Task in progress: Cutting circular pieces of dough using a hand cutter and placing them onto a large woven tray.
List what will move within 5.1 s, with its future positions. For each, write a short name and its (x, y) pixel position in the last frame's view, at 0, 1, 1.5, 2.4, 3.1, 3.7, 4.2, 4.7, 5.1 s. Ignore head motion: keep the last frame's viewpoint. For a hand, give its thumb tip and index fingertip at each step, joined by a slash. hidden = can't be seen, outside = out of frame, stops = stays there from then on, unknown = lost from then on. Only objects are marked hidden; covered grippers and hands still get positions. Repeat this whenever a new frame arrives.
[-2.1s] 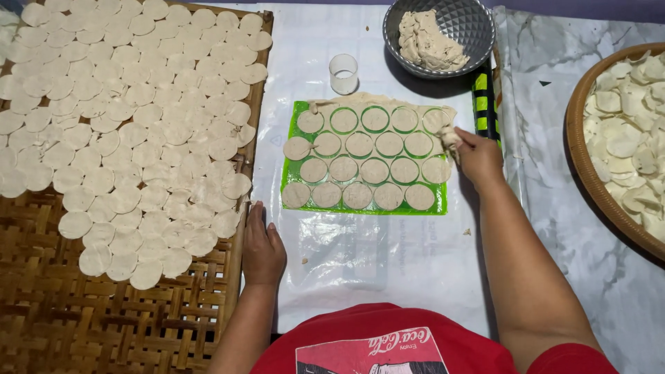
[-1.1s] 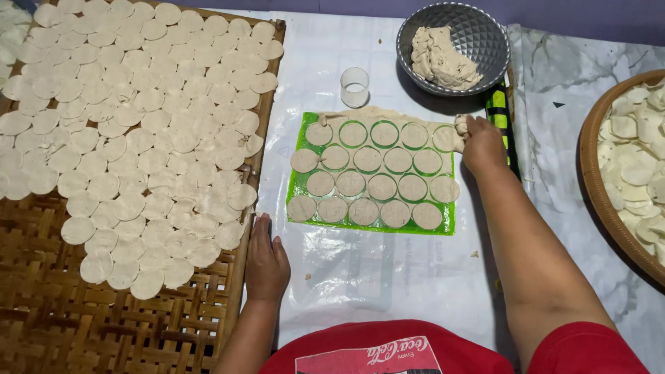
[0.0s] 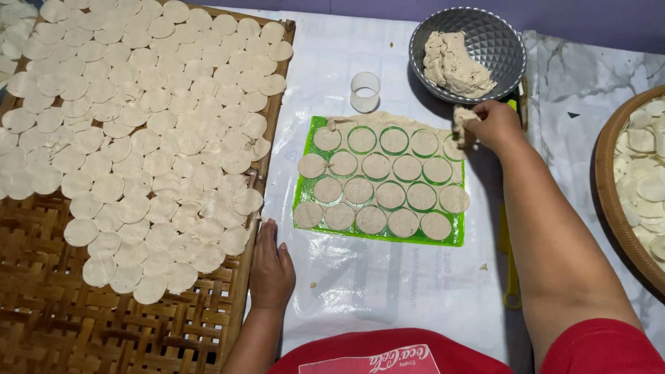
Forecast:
larger clump of dough scraps: (464, 124) (401, 117) (384, 110) (333, 127) (370, 89) (378, 101) stops
smaller clump of dough scraps: hidden hidden hidden hidden hidden hidden (327, 166) (364, 197) (381, 190)
right hand: (465, 125)/(475, 113) (400, 123)/(414, 104) (379, 119)/(393, 102) (336, 133)/(337, 119) (379, 93)/(380, 74) (380, 137)/(386, 135) (326, 170)/(329, 163) (366, 183)/(368, 188) (378, 192)/(385, 182)

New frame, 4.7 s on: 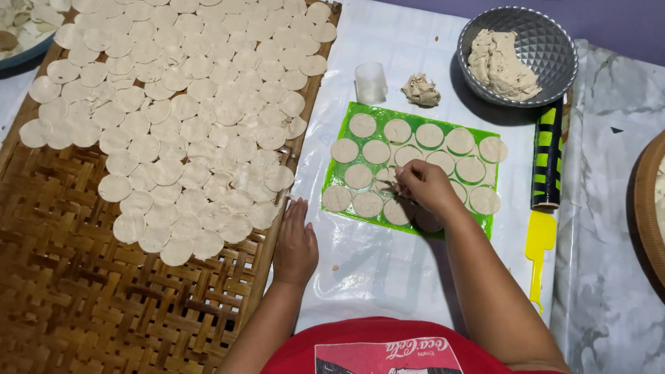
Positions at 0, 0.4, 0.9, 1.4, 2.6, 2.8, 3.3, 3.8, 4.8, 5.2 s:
smaller clump of dough scraps: (394, 185) (412, 180) (426, 160) (439, 142) (458, 133) (451, 141) (462, 147) (497, 147) (486, 172) (489, 183)
right hand: (398, 171)/(398, 176) (408, 182)/(417, 172) (394, 163)/(398, 159) (453, 137)/(454, 130) (475, 122)/(475, 117) (459, 128)/(460, 128) (461, 148)/(469, 146) (517, 136)/(513, 135) (495, 170)/(500, 168) (500, 177)/(495, 168)

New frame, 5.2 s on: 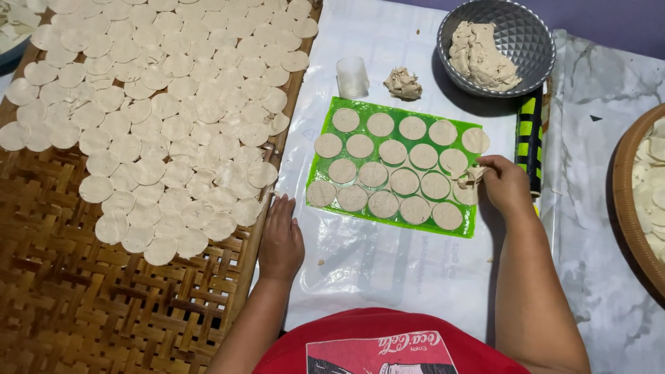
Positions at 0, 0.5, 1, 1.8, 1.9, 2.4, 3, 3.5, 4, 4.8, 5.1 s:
smaller clump of dough scraps: (474, 176) (457, 175) (457, 178) (458, 182) (465, 179) (454, 194) (432, 176) (413, 161) (400, 188) (460, 183) (457, 191)
right hand: (485, 170)/(480, 161) (457, 172)/(458, 168) (433, 172)/(440, 168) (464, 170)/(465, 167) (470, 167)/(466, 167) (456, 190)/(462, 189) (437, 174)/(440, 172) (414, 158)/(418, 159) (399, 180)/(400, 181) (465, 177)/(470, 172) (434, 190)/(437, 190)

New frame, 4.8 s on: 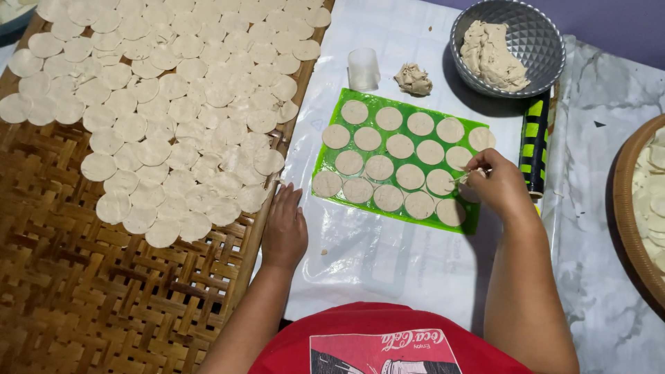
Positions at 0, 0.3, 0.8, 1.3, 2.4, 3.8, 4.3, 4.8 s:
smaller clump of dough scraps: (464, 180) (461, 187) (456, 199) (451, 211) (425, 236) (419, 232) (380, 186) (371, 170)
right hand: (470, 173)/(475, 169) (438, 185)/(441, 186) (423, 185)/(428, 181) (467, 196)/(460, 198) (446, 226)/(447, 223) (427, 234)/(437, 224) (389, 189)/(389, 180) (373, 176)/(373, 168)

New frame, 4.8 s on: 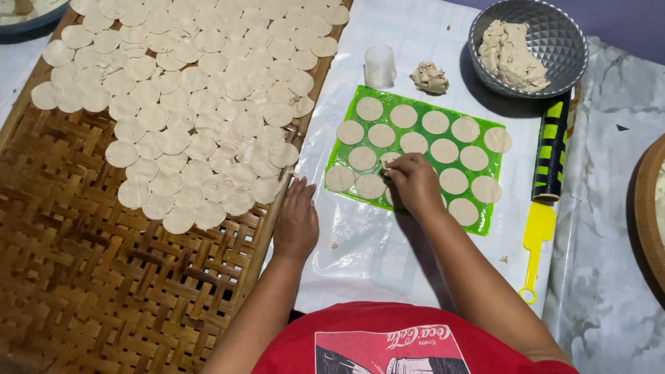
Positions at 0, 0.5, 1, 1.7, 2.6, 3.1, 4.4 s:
smaller clump of dough scraps: (388, 168) (390, 176) (387, 181) (412, 185) (421, 210) (426, 225) (417, 108)
right hand: (389, 174)/(390, 166) (392, 176)/(395, 173) (388, 180)/(394, 176) (413, 188)/(418, 181) (416, 192)/(415, 184) (432, 209)/(428, 212) (432, 98)/(424, 99)

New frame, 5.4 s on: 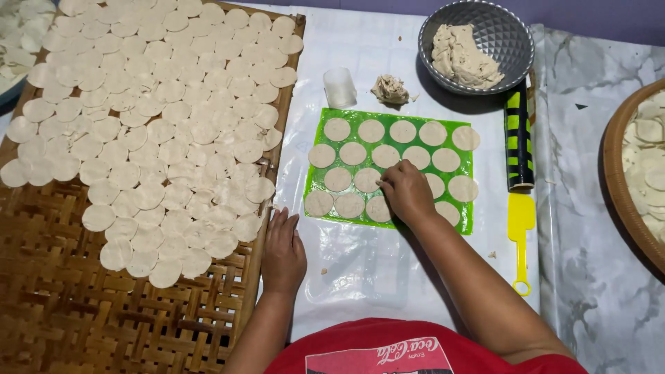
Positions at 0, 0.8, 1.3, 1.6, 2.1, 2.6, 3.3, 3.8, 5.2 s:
yellow plastic spatula: (521, 229) (521, 229) (523, 220) (512, 230) (483, 223) (483, 218) (457, 207) (354, 248) (339, 261)
round dough disc: (462, 188) (462, 188) (462, 188) (462, 188) (462, 188) (463, 188) (441, 186) (325, 235) (140, 225)
left hand: (294, 233)/(296, 216) (294, 233)/(296, 216) (297, 233)/(297, 215) (298, 233)/(300, 216) (297, 233)/(300, 216) (297, 234)/(299, 217) (293, 230)/(296, 213) (302, 223)/(318, 224) (113, 229)/(108, 218)
right hand: (381, 183)/(385, 179) (407, 91)/(408, 85) (508, 240)/(524, 226) (515, 258)/(526, 232) (505, 251)/(493, 226) (504, 245)/(491, 221) (484, 242)/(464, 212) (396, 266)/(359, 249) (372, 277)/(343, 256)

